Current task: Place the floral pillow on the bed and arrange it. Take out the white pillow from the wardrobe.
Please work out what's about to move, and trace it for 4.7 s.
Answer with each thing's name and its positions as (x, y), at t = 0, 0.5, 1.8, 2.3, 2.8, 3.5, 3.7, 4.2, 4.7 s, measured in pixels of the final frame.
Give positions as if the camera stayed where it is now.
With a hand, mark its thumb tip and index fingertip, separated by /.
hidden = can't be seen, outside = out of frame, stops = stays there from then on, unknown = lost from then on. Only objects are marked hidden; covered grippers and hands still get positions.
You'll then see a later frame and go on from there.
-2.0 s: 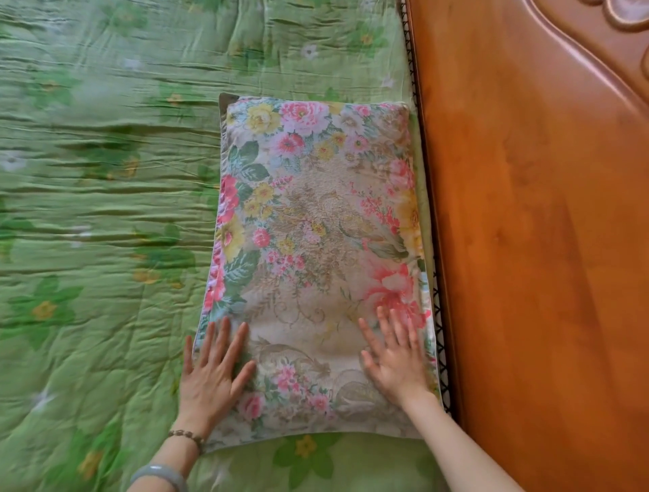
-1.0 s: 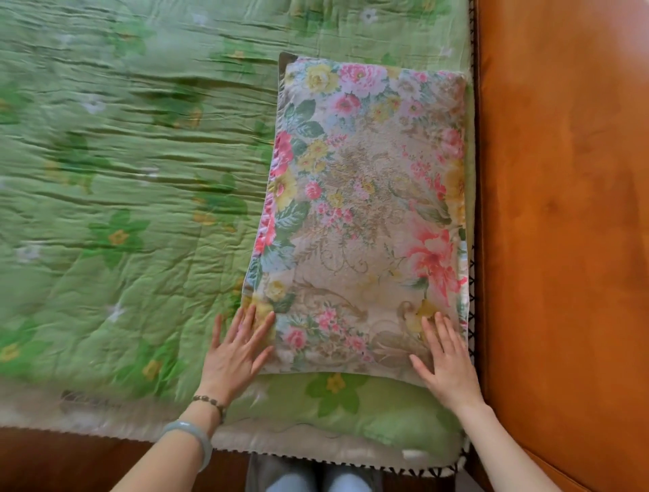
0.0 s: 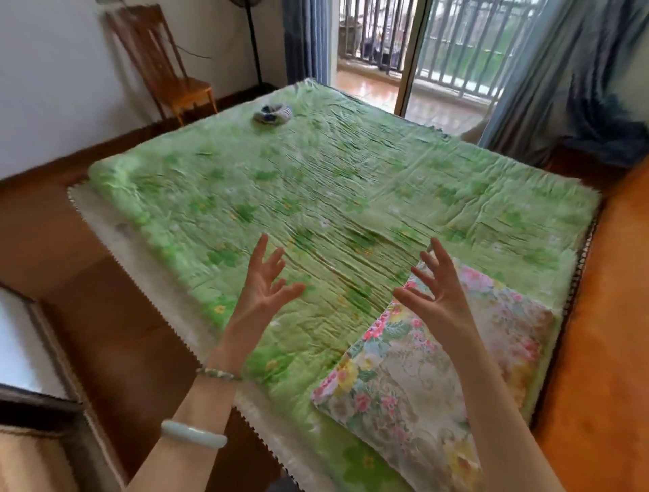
left hand: (307, 288)/(272, 232) (28, 347)/outside outside outside outside outside outside outside outside
right hand: (393, 292)/(430, 235) (177, 287)/(197, 213) outside outside outside outside outside outside outside

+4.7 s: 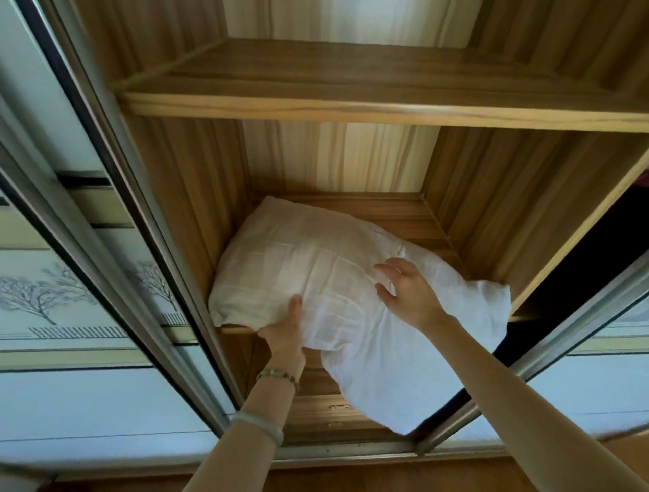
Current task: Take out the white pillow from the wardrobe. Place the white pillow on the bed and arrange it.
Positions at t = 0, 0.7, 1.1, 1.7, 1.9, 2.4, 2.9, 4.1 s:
white pillow: (355, 299) (347, 312) (344, 310) (474, 386) (602, 457) outside outside outside
left hand: (301, 293)/(274, 313) (274, 310)/(265, 298) (246, 286)/(244, 288) (408, 313)/(398, 280) (512, 342)/(507, 310) outside outside outside
right hand: (378, 287)/(377, 268) (379, 230)/(378, 239) (409, 255)/(402, 259) (581, 435)/(610, 413) outside outside outside outside

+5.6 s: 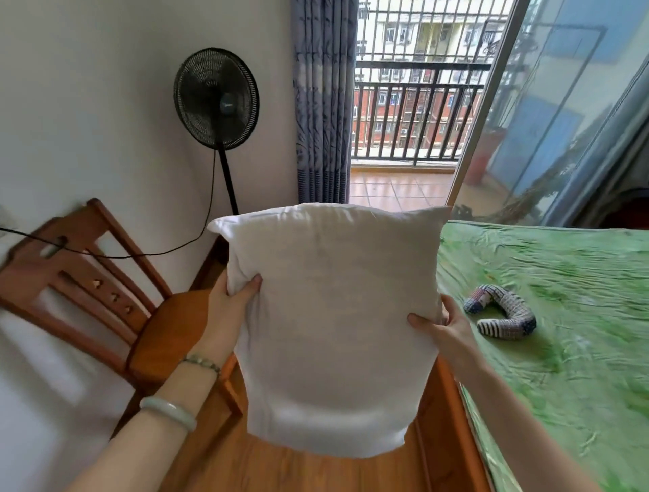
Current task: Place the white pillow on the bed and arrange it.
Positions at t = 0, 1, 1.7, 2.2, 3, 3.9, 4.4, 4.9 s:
white pillow: (333, 325) (351, 154) (389, 122) (418, 111) (493, 114) (611, 115) outside outside
left hand: (262, 274)/(250, 260) (322, 131)/(318, 130) (367, 104)/(365, 102) (406, 95)/(407, 91) (491, 94)/(494, 94) (615, 98)/(622, 96) outside outside
right hand: (407, 321)/(419, 296) (387, 158)/(396, 148) (416, 125)/(425, 119) (439, 119)/(451, 115) (516, 122)/(529, 116) (636, 117)/outside outside outside

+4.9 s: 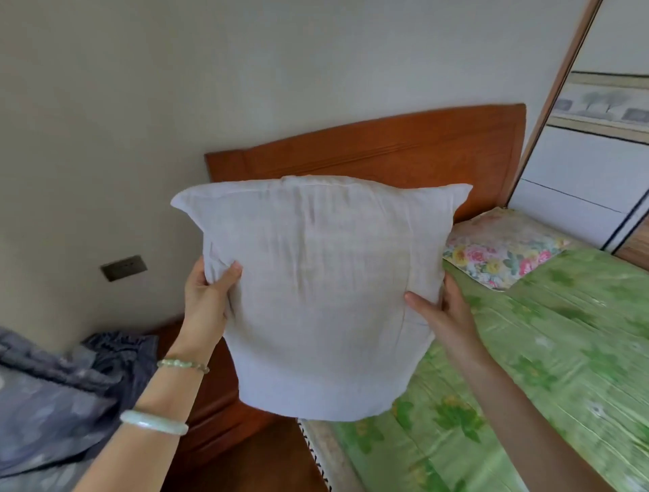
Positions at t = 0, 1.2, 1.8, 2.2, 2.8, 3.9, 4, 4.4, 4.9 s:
white pillow: (322, 294) (340, 251) (373, 275) (394, 277) (408, 286) (403, 289) (403, 289) (397, 295) (387, 298)
left hand: (236, 266)/(232, 246) (335, 194)/(337, 188) (374, 231)/(375, 227) (396, 242)/(395, 242) (409, 244)/(405, 254) (390, 252)/(385, 257) (393, 252)/(388, 258) (371, 272)/(366, 279) (362, 271)/(354, 276)
right hand: (404, 296)/(418, 266) (388, 255)/(402, 262) (410, 283)/(421, 285) (428, 284)/(435, 284) (464, 288)/(465, 293) (459, 307)/(455, 307) (457, 305)/(453, 307) (427, 318)/(420, 325) (420, 328)/(412, 337)

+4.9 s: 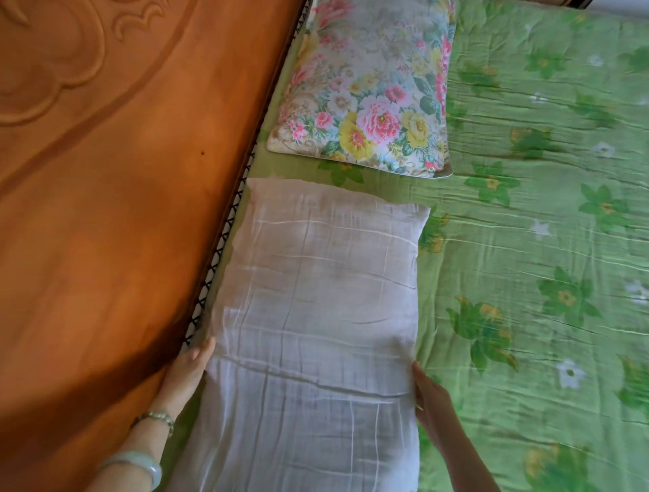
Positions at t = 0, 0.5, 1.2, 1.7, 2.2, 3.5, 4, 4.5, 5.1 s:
white pillow: (312, 350) (304, 368) (303, 369) (303, 372) (301, 381) (304, 381) (302, 387) (297, 403) (306, 382)
left hand: (219, 336)/(214, 364) (188, 381)/(198, 393) (165, 483)/(175, 477) outside outside outside outside/(243, 486) (258, 472)/(249, 423) (234, 386)/(214, 349)
right hand: (407, 367)/(398, 381) (392, 412)/(387, 437) outside outside outside outside outside (311, 484)/(321, 441) (383, 402)/(397, 370)

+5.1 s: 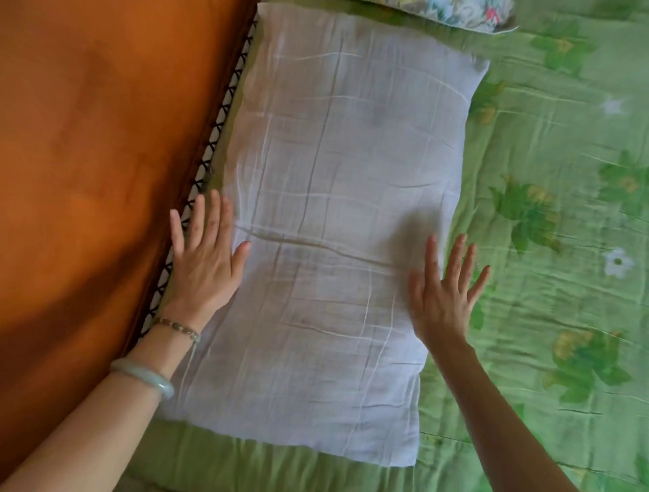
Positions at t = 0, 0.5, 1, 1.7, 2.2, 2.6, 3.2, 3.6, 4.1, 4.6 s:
white pillow: (330, 241) (332, 237) (334, 227) (352, 170) (345, 167) (348, 177) (338, 206) (330, 240) (326, 250) (332, 243)
left hand: (248, 239)/(224, 198) (296, 190)/(284, 147) (350, 82)/(345, 39) (360, 12)/outside (297, 27)/(274, 12) (346, 118)/(340, 91) (333, 181)/(324, 155) (316, 260)/(310, 225) (217, 373)/(205, 329) (249, 404)/(231, 351)
right hand: (416, 268)/(433, 237) (387, 211)/(395, 180) (354, 102)/(361, 66) (394, 36)/(401, 1) (463, 91)/(475, 69) (369, 112)/(383, 84) (361, 177)/(375, 148) (346, 256)/(361, 220) (359, 424)/(370, 382) (353, 437)/(351, 397)

